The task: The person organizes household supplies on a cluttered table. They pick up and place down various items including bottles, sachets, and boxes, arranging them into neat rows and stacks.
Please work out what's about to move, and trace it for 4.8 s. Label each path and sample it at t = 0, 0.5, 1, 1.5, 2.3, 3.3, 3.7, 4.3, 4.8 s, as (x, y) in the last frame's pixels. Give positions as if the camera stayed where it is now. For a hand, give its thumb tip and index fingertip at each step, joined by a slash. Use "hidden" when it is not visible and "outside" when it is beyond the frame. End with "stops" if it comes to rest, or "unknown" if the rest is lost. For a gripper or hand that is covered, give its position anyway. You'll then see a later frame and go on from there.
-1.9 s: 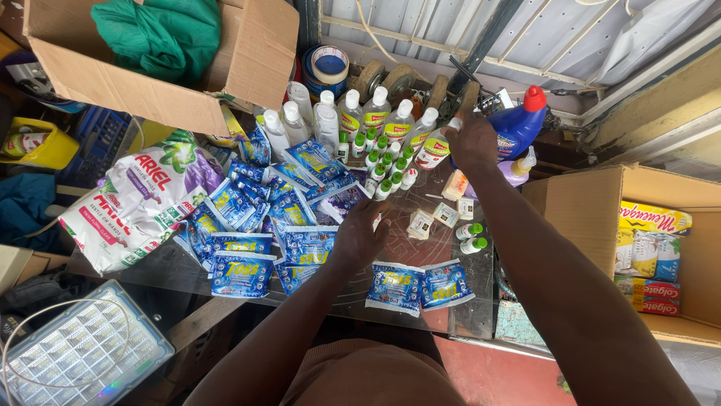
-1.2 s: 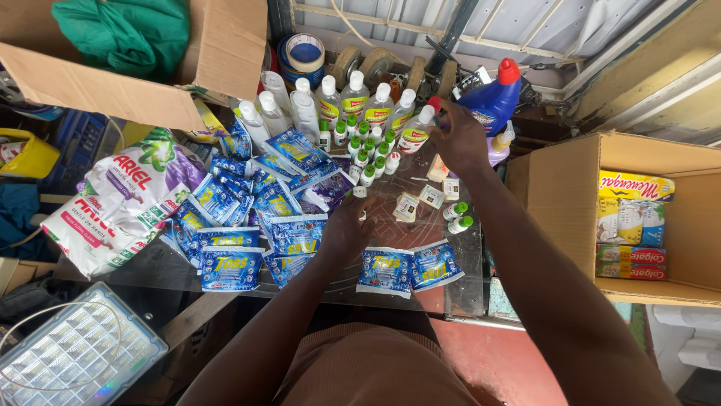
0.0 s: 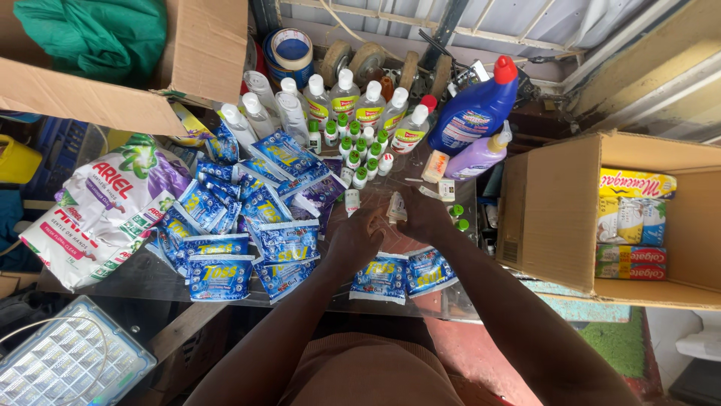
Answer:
purple pump bottle: (478, 157) (478, 157) (478, 157) (478, 157) (478, 157) (483, 156) (439, 188) (407, 206) (478, 154)
small cream box: (397, 208) (399, 201) (405, 172) (404, 170) (410, 165) stops
left hand: (380, 233)/(379, 209) (375, 231)/(373, 206) (375, 237)/(373, 215) (375, 238)/(370, 216) (400, 210)/(393, 184) (389, 225)/(389, 206) (390, 220)/(386, 198) (381, 227)/(376, 205) (394, 224)/(387, 201)
right hand: (399, 228)/(401, 187) (401, 221)/(404, 184) (410, 190)/(411, 152) (401, 189)/(410, 149) (446, 173)/(446, 164) (468, 158)/(502, 151) (441, 191)/(453, 166) (413, 198)/(414, 180) (467, 153)/(507, 144)

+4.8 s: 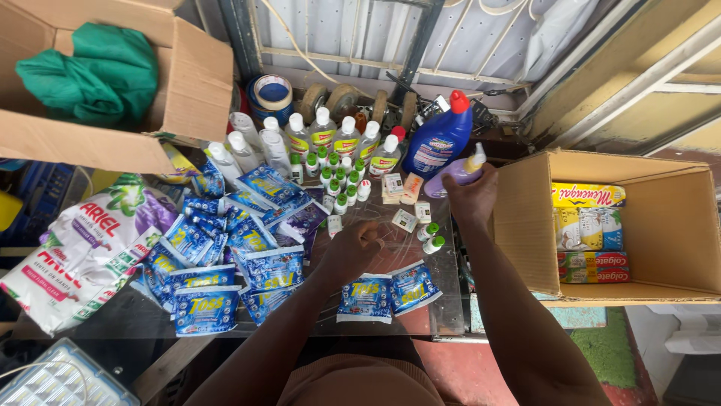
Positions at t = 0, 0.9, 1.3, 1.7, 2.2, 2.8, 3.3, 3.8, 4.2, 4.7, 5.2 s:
blue cleaner bottle with red cap: (439, 140) (439, 140) (439, 140) (434, 133) (483, 101) (471, 121) (450, 136) (438, 137) (443, 132) stops
blue Toss detergent sachet: (365, 299) (365, 299) (365, 299) (365, 299) (365, 299) (365, 299) (365, 299) (365, 299) (365, 299) (378, 298) (367, 273)
left hand: (381, 243)/(374, 223) (393, 206)/(388, 186) (388, 219)/(379, 195) (383, 221)/(377, 199) (385, 224)/(381, 202) (385, 225)/(381, 203) (382, 227)/(378, 203) (380, 230)/(374, 206) (371, 247)/(364, 219) (363, 291)/(362, 269) (357, 266)/(354, 263)
right hand: (445, 175)/(481, 165) (430, 175)/(467, 162) (478, 133)/(505, 122) (449, 107)/(467, 91) (537, 80)/(548, 60) (515, 96)/(519, 77) (474, 114)/(478, 97) (460, 111)/(470, 92) (508, 152)/(511, 150) (425, 285)/(438, 274) (417, 267)/(428, 251)

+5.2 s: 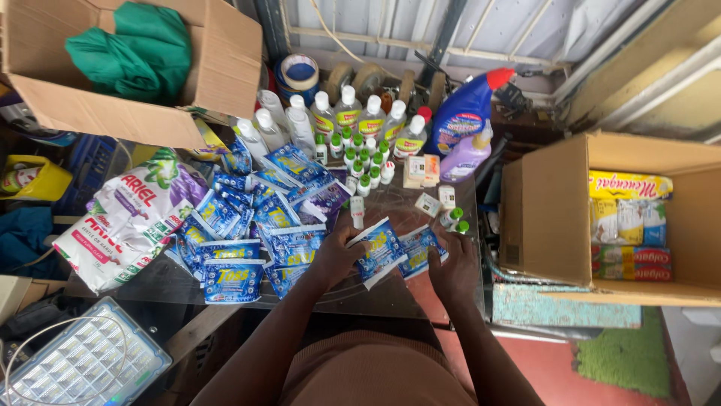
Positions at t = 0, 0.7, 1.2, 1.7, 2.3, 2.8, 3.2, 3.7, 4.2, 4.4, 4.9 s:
blue Toss detergent sachet: (379, 251) (379, 230) (382, 240) (376, 251) (378, 247) (372, 248) (390, 259) (389, 264) (389, 252) (385, 251) (384, 247)
blue Toss detergent sachet: (420, 250) (365, 247) (365, 247) (412, 238) (423, 230) (399, 249) (391, 259) (392, 257) (388, 251) (382, 252) (380, 251)
right hand: (429, 249)/(442, 233) (390, 229)/(395, 223) (401, 242)/(400, 241) (421, 246)/(438, 241) (436, 242)/(444, 234) (411, 254)/(413, 254) (398, 261)/(402, 258) (397, 261)/(400, 253) (403, 245)/(411, 246) (401, 245)/(414, 228) (406, 252)/(406, 239)

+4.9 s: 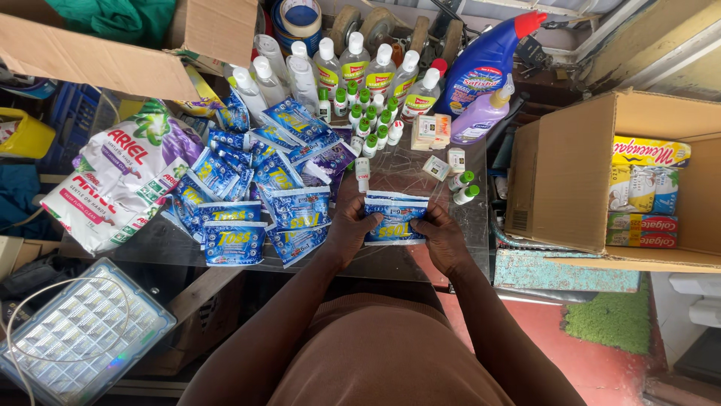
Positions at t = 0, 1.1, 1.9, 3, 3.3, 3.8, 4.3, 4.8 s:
blue Toss detergent sachet: (395, 217) (403, 220) (389, 241) stops
blue Toss detergent sachet: (395, 222) (398, 218) (389, 226) (391, 236) stops
blue Toss detergent sachet: (301, 208) (301, 208) (294, 210) (331, 201) (348, 195) (358, 224) (361, 209) (364, 211)
left hand: (379, 215)/(381, 204) (383, 240)/(373, 199) (336, 208)/(333, 191) (296, 195)/(309, 194) (347, 218)/(343, 205) (358, 211)/(359, 205) (351, 198)/(349, 197) (353, 194)/(349, 204)
right hand: (415, 222)/(415, 208) (413, 222)/(425, 201) (390, 213)/(393, 200) (362, 203)/(358, 200) (372, 206)/(369, 188) (379, 207)/(373, 197) (382, 212)/(378, 199) (386, 203)/(383, 207)

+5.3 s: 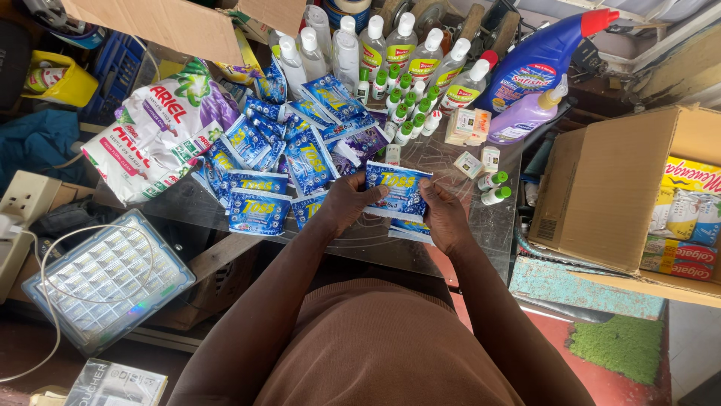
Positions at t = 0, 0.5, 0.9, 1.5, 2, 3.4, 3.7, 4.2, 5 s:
blue Toss detergent sachet: (411, 227) (411, 227) (411, 227) (411, 227) (426, 208) (413, 189) (407, 188) (440, 186) (485, 224)
blue Toss detergent sachet: (397, 191) (397, 194) (398, 191) (393, 168) (389, 178) (380, 180) (373, 178) (382, 185) (388, 188)
left hand: (386, 190)/(386, 190) (388, 193)/(385, 190) (388, 182)/(393, 180) (374, 161)/(372, 169) (373, 168)/(377, 171) (393, 181)/(393, 174) (383, 170)/(389, 174) (373, 166)/(378, 171) (370, 165)/(374, 171)
right hand: (429, 184)/(415, 189) (417, 192)/(412, 190) (425, 190)/(420, 188) (443, 198)/(450, 190) (424, 207)/(429, 196) (435, 190)/(428, 187) (439, 192)/(432, 192) (467, 187)/(463, 187) (488, 228)/(502, 220)

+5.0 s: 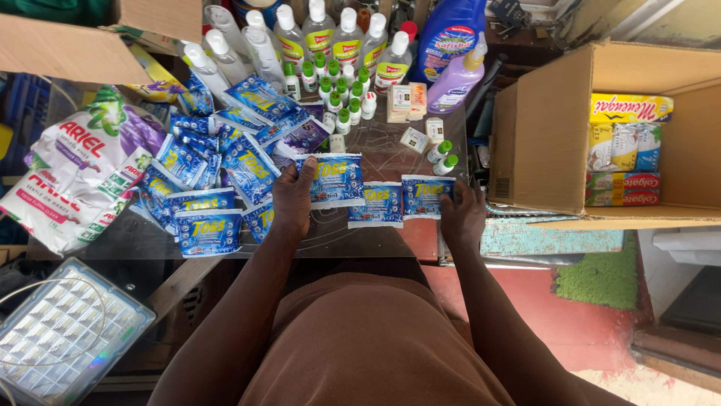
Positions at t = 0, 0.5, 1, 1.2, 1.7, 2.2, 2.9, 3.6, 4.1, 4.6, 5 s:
blue Toss detergent sachet: (335, 180) (338, 181) (337, 180) (338, 181) (354, 177) (373, 169) stops
left hand: (310, 161)/(317, 167) (312, 161)/(319, 164) (310, 161)/(317, 166) (311, 161)/(318, 165) (340, 170)/(341, 166) (358, 185)/(358, 158) (351, 182)/(353, 180) (348, 186)/(352, 180) (357, 191)/(356, 179) (377, 231)/(385, 218) (372, 225)/(372, 214)
right hand: (444, 199)/(456, 188) (383, 231)/(393, 201) (390, 229)/(393, 206) (386, 228)/(394, 206) (384, 237)/(391, 215) (383, 233)/(389, 213) (378, 206)/(384, 182) (366, 198)/(373, 171) (390, 199)/(391, 185) (417, 231)/(416, 221) (398, 236)/(398, 222)

